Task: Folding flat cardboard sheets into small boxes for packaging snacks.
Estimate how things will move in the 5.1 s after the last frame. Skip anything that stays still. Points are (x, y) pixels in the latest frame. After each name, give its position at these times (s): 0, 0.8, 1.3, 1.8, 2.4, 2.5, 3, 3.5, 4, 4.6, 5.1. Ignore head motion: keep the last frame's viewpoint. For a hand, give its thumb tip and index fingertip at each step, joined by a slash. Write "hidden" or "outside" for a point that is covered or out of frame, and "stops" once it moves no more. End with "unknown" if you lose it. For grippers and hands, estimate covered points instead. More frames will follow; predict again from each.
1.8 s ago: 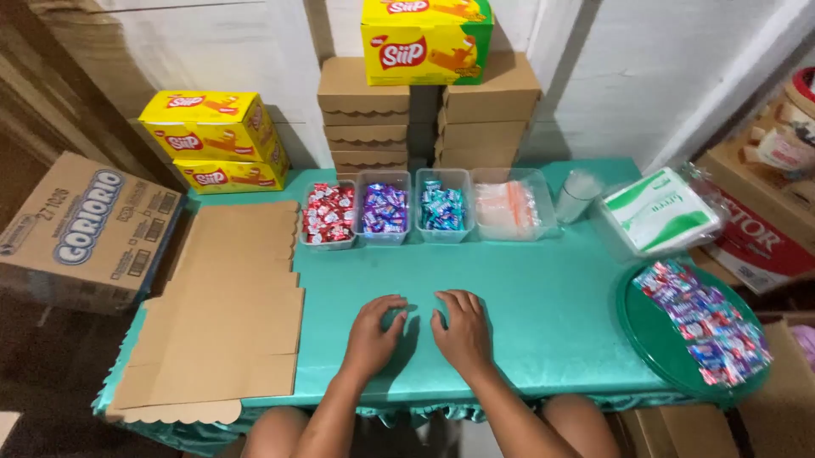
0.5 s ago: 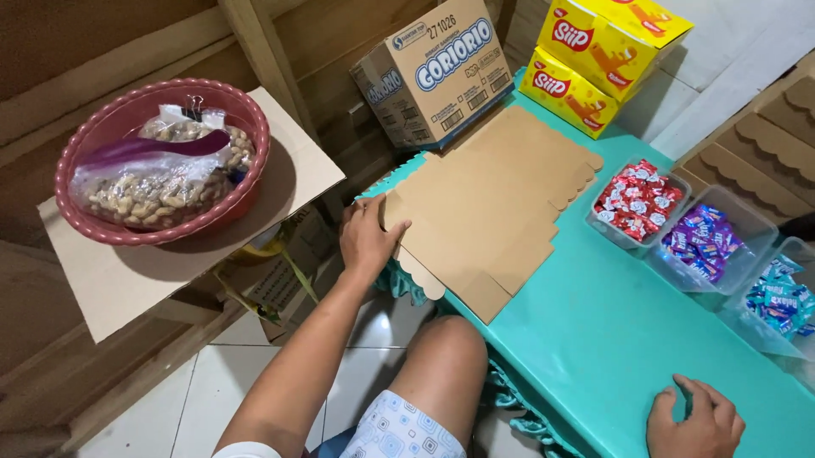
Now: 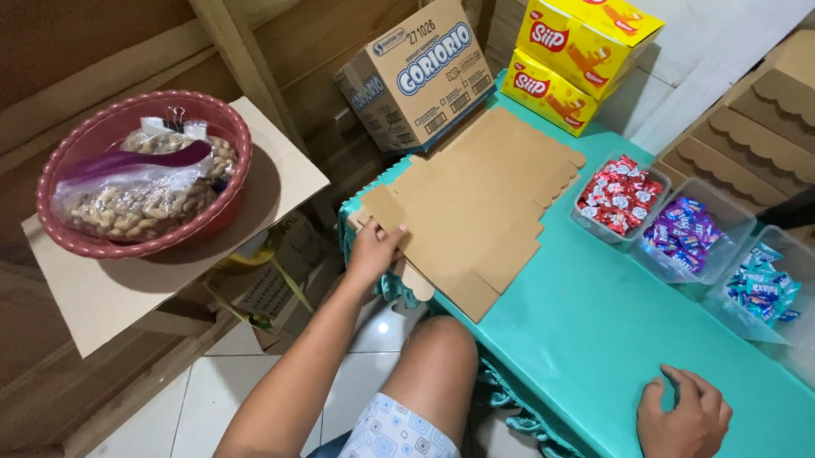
flat brown die-cut cardboard box sheet: (474, 204) (482, 201) (476, 200) (483, 205) (490, 216) (485, 210) (486, 207) (490, 209) (493, 207) (488, 204) (488, 199)
left hand: (400, 232)/(399, 227) (409, 244)/(406, 228) (394, 240)/(394, 225) (410, 248)/(411, 237) (418, 257)/(415, 253) (413, 237)/(414, 247) (400, 236)/(405, 232) (370, 170)/(390, 193) (392, 196)/(395, 200) (386, 188)/(390, 193) (406, 164)/(412, 167)

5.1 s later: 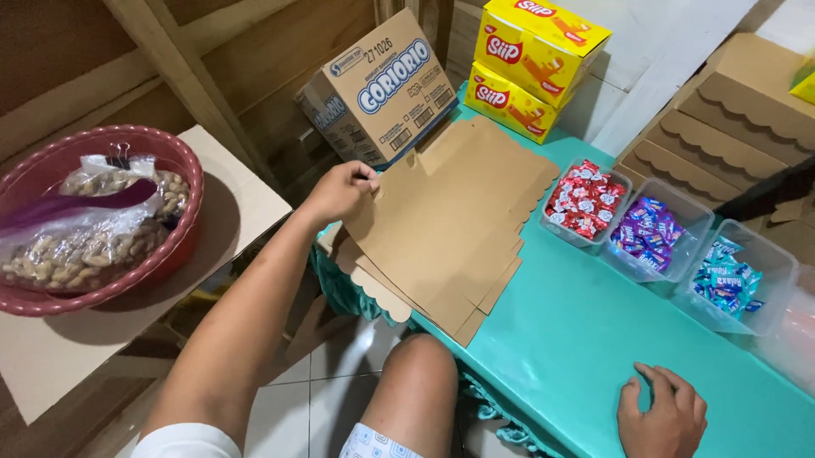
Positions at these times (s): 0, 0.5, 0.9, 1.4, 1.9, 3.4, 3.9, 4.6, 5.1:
flat brown die-cut cardboard box sheet: (452, 214) (533, 123) outside outside (640, 388) (635, 394) (630, 389) (622, 397) (637, 404)
left hand: (368, 186)/(375, 187) (434, 121)/(444, 104) (573, 183)/(637, 153) (681, 314)/(695, 307) (639, 250)/(627, 253) (614, 363)/(597, 312) (589, 338)/(574, 290) (544, 301)/(528, 277) (542, 302)/(553, 276)
right hand: (636, 387)/(641, 373) (634, 379)/(643, 362) (678, 392)/(679, 377) outside outside (634, 388)/(668, 365) (718, 430)/(766, 428) outside outside

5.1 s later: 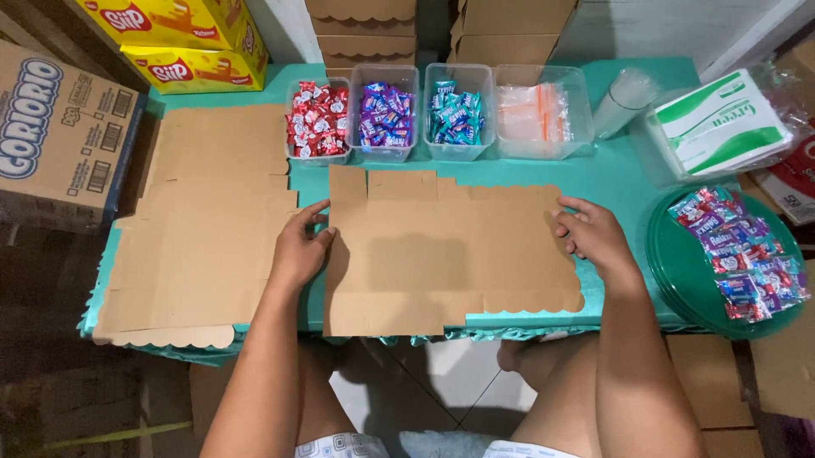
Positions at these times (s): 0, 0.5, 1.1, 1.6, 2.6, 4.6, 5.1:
flat brown die-cut cardboard box sheet: (446, 252) (444, 243) (463, 240) (445, 252) (440, 241) stops
left hand: (331, 232)/(328, 204) (323, 224)/(326, 213) (275, 246)/(291, 247) (338, 275)/(341, 255) (427, 243)/(410, 211) (438, 266)/(410, 216) (440, 252)/(412, 206)
right hand: (557, 216)/(564, 204) (568, 213)/(577, 211) (657, 227)/(629, 231) (555, 262)/(566, 241) (430, 237)/(448, 205) unknown

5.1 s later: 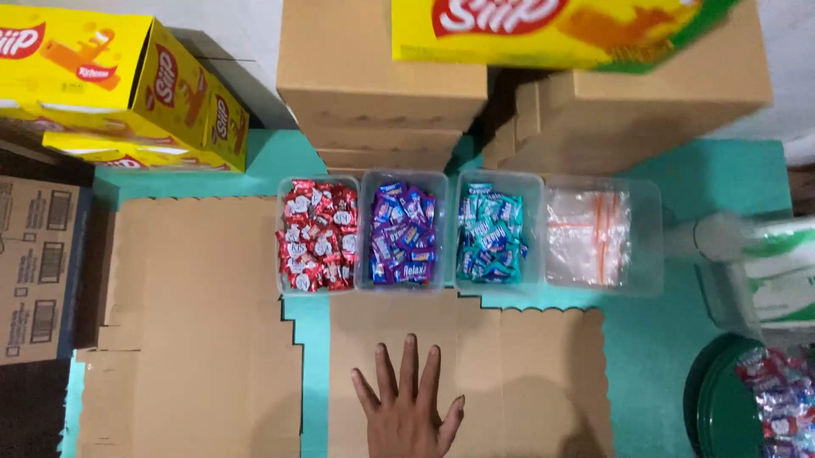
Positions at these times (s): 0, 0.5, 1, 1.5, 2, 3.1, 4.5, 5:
flat brown die-cut cardboard box sheet: (465, 388) (465, 388) (465, 388) (455, 390) (456, 393) (452, 392) (455, 370) (457, 373)
left hand: (460, 400)/(432, 348) (457, 393)/(428, 344) (450, 405)/(426, 351) (448, 388)/(436, 349) (435, 402)/(414, 346) (436, 404)/(413, 346) (334, 303)/(324, 284) (326, 296)/(330, 288)

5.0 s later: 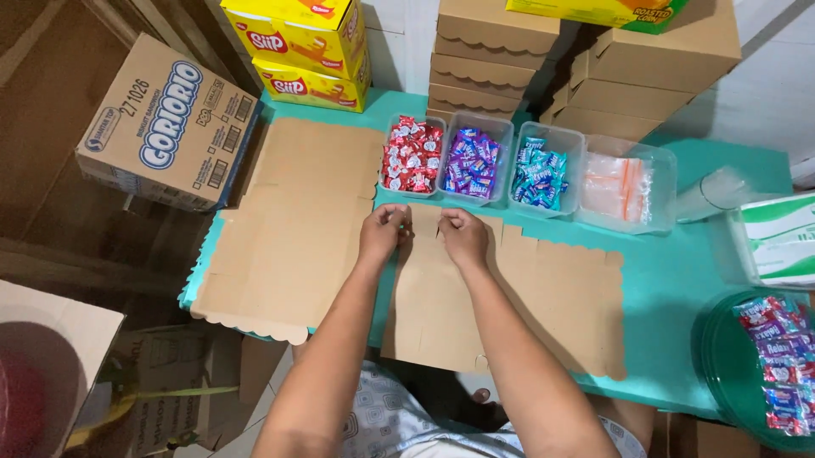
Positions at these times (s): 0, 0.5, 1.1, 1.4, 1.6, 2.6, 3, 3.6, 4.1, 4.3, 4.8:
left hand: (404, 212)/(407, 210) (400, 229)/(407, 238) (407, 255)/(405, 254) (408, 256)/(406, 255) (406, 257)/(405, 255) (432, 239)/(430, 227) (424, 228)/(430, 228) (441, 261)/(440, 252) (437, 262)/(439, 246) stops
right hand: (443, 222)/(442, 215) (445, 248)/(433, 244) (433, 254)/(431, 265) (411, 247)/(407, 245) (419, 250)/(415, 251) (495, 241)/(502, 225) (500, 239)/(500, 226) (499, 271)/(493, 266) (476, 260)/(467, 264) (444, 256)/(434, 255) (505, 265)/(492, 258)

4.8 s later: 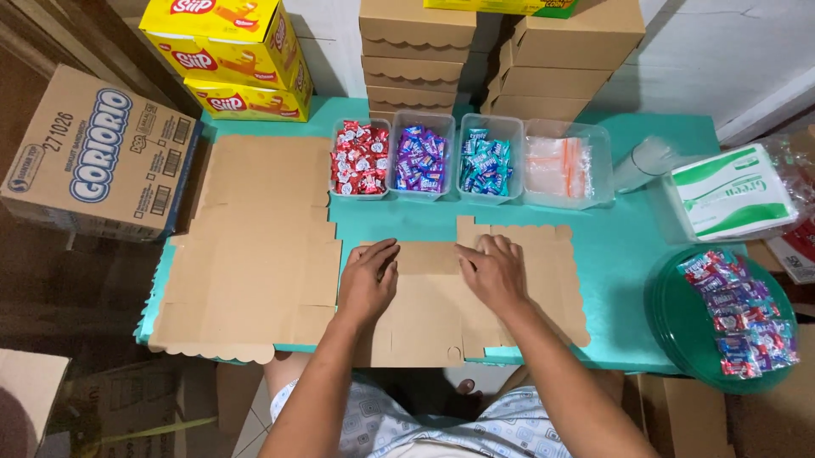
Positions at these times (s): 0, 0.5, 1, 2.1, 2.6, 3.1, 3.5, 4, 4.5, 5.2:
left hand: (394, 265)/(398, 249) (385, 273)/(392, 268) (403, 264)/(398, 239) (458, 246)/(451, 222) (455, 239)/(460, 248) (461, 259)/(462, 246) (454, 260)/(460, 246) (448, 259)/(462, 248) (464, 258)/(467, 236) (494, 243)/(489, 224)
right hand: (466, 256)/(452, 250) (461, 264)/(464, 257) (453, 262)/(454, 239) (486, 241)/(484, 226) (495, 246)/(491, 242) (481, 257)/(483, 259) (465, 255)/(463, 255) (488, 260)/(492, 253) (486, 259)/(483, 239) (547, 251)/(555, 224)

